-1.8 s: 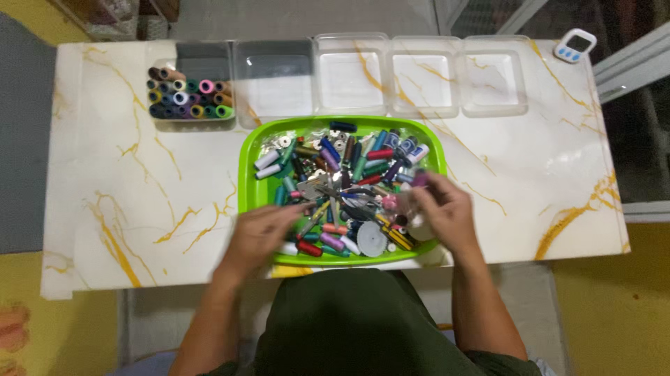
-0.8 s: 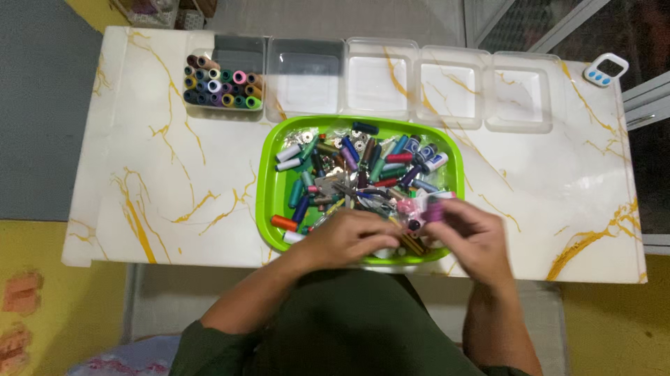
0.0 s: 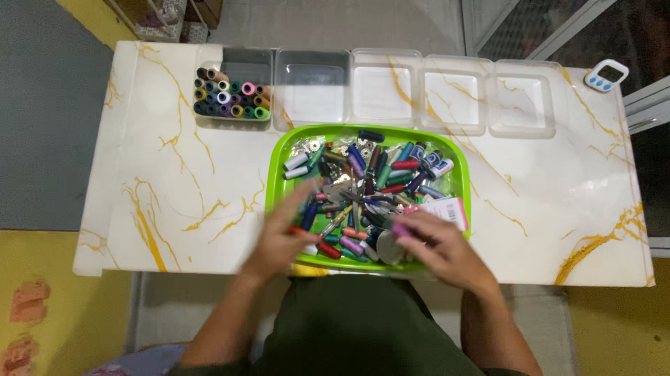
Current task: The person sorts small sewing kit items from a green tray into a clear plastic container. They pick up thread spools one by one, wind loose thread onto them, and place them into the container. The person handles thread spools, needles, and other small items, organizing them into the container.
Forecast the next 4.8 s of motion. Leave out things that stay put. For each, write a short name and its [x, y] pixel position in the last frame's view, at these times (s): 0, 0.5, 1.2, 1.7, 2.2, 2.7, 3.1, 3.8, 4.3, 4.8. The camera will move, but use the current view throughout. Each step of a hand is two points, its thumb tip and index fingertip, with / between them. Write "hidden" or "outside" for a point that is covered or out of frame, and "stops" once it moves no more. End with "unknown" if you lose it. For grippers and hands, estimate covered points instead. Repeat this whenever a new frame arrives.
magenta thread spool: [400, 230] [395, 221] [387, 220] [378, 264] [379, 228] [374, 232] [364, 237] [339, 203] [334, 206] [350, 222]
left hand: [315, 234]/[301, 184] [379, 247]/[383, 241] [377, 250]/[378, 246] [374, 249]/[375, 244] [371, 245]/[375, 237] [364, 239]/[367, 233] [358, 233]/[361, 229] [332, 228]/[334, 223] [331, 226]/[334, 219] [337, 220]/[343, 217]
right hand: [408, 238]/[400, 216] [405, 241]/[399, 226] [397, 249]/[397, 239] [390, 262]/[388, 255] [387, 250]/[389, 240] [383, 243]/[383, 232] [378, 245]/[378, 233] [351, 219]/[351, 207] [347, 222]/[345, 210] [356, 233]/[352, 218]

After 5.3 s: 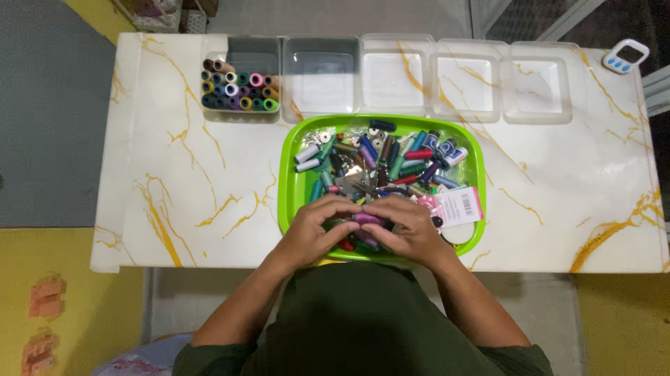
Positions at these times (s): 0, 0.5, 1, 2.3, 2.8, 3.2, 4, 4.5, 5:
magenta thread spool: [365, 218] [347, 207] [263, 72] hidden [242, 74] stops
dark blue thread spool: [329, 208] [329, 208] [329, 208] [329, 208] [329, 208] [329, 208] [424, 231] [482, 209] [508, 203]
left hand: [355, 226]/[358, 206] [332, 215]/[335, 195] [330, 223]/[333, 203] [326, 217]/[329, 207] [309, 228]/[305, 224] [332, 220]/[323, 213] [406, 240]/[408, 236] [271, 196]/[272, 195] [247, 194]/[246, 192]
right hand: [369, 230]/[364, 209] [348, 214]/[343, 195] [263, 75]/[258, 63] [251, 68]/[248, 60] [387, 244]/[387, 235] [393, 254]/[393, 245] [427, 239]/[426, 221] [488, 214]/[487, 199] [511, 209]/[513, 192]

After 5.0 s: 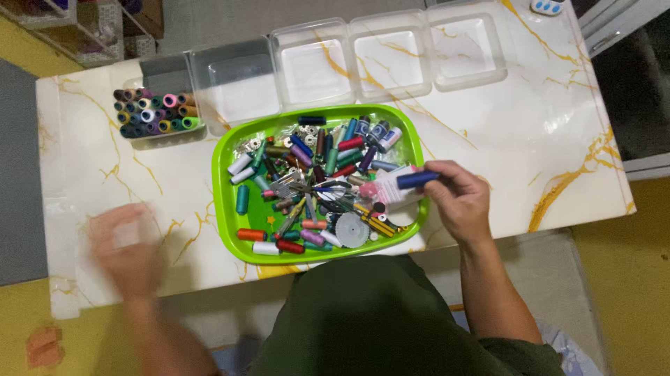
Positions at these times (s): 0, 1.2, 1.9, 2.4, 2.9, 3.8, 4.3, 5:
dark blue thread spool: [417, 180] [391, 187] [360, 212] [436, 150] [377, 186] [418, 160] [378, 197] [374, 197]
left hand: [153, 220]/[150, 218] [53, 266]/[50, 260] [348, 220]/[357, 184] [184, 242]/[189, 234] [165, 247]/[146, 216] [118, 261]/[106, 253] [323, 233]/[329, 217] [226, 232]/[213, 206]
right hand: [427, 184]/[426, 166] [401, 194]/[400, 175] [364, 228]/[369, 219] [423, 161]/[435, 141] [370, 201]/[368, 177] [410, 176]/[411, 156] [372, 214]/[372, 187] [363, 208]/[369, 185]

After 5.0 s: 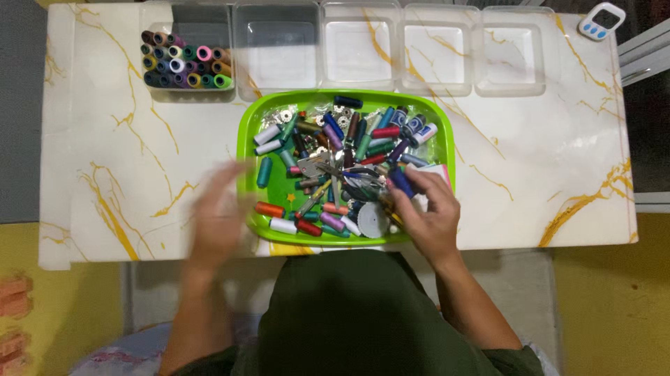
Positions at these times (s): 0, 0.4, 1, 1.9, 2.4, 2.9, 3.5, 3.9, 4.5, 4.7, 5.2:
dark blue thread spool: [402, 183] [397, 197] [364, 195] [355, 235] [354, 247] [357, 196] [357, 230] [357, 202] [343, 202] [337, 199] [323, 208]
left hand: [253, 197]/[244, 167] [380, 205]/[384, 200] [351, 222]/[351, 216] [341, 227]/[342, 223] [340, 226]/[341, 221] [344, 230]/[348, 220] [345, 219]/[347, 215] [345, 221]/[343, 216] [333, 214]/[338, 216] [330, 217]/[332, 214] [312, 202]/[319, 201]
right hand: [395, 192]/[405, 170] [390, 205]/[400, 188] [366, 216]/[368, 201] [362, 239]/[360, 225] [361, 246]/[358, 231] [364, 222]/[365, 208] [367, 235]/[364, 219] [361, 217]/[364, 201] [351, 217]/[352, 202] [344, 213]/[346, 199] [335, 220]/[332, 208]

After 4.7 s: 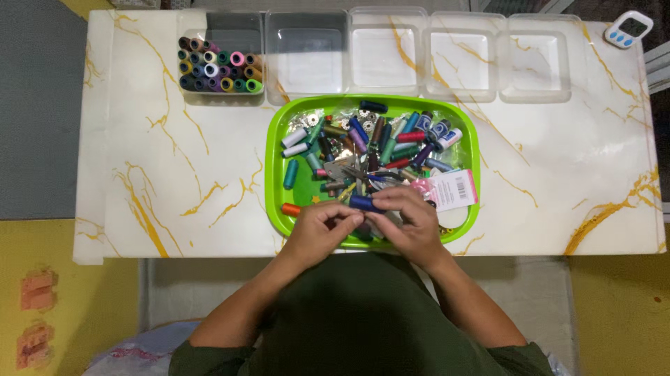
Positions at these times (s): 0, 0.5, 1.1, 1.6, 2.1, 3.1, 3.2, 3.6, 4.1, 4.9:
dark blue thread spool: [365, 204] [352, 212] [333, 210] [267, 75] [235, 46] [226, 47] stops
lilac thread spool: hidden hidden hidden [351, 225] [351, 225] [351, 225] [351, 225] [351, 225] [359, 227] [400, 218]
left hand: [358, 221]/[359, 218] [341, 206]/[346, 205] [329, 215]/[333, 202] [304, 220]/[305, 200] [301, 223]/[304, 207] [302, 215]/[299, 211] [309, 218]/[303, 213] [330, 223]/[325, 209] [343, 232]/[342, 209] [388, 229]/[389, 220]
right hand: [372, 217]/[375, 203] [363, 225]/[360, 212] [343, 219]/[339, 203] [274, 86]/[267, 71] [224, 54]/[224, 41] [366, 182]/[366, 174] [379, 211]/[379, 203] [370, 233]/[371, 221] [368, 238]/[367, 222] [401, 231]/[399, 215]

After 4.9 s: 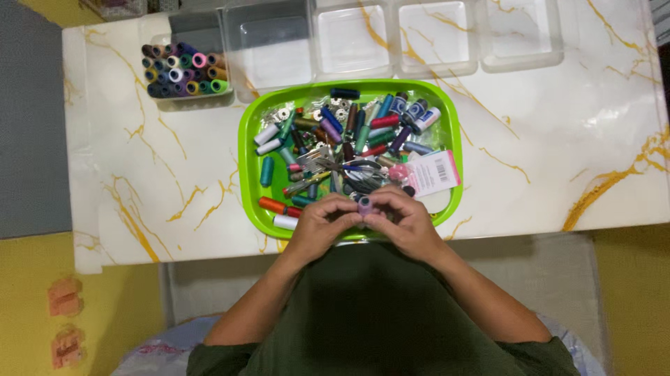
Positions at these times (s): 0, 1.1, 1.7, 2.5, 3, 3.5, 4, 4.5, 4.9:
lilac thread spool: [365, 207] [363, 210] [363, 204] [359, 205] [355, 204] [359, 212] [345, 214] [345, 216] [341, 220]
left hand: [357, 218]/[359, 208] [336, 197]/[341, 203] [351, 204]/[353, 202] [350, 215]/[349, 199] [347, 214]/[346, 197] [349, 217]/[351, 208] [319, 201]/[322, 205] [338, 218]/[340, 207] [331, 212]/[331, 215]
right hand: [369, 220]/[366, 203] [374, 207]/[356, 199] [366, 219]/[359, 188] [368, 215]/[364, 197] [368, 215]/[363, 195] [362, 221]/[359, 204] [361, 222]/[357, 206] [358, 225]/[352, 209] [355, 229]/[350, 215]

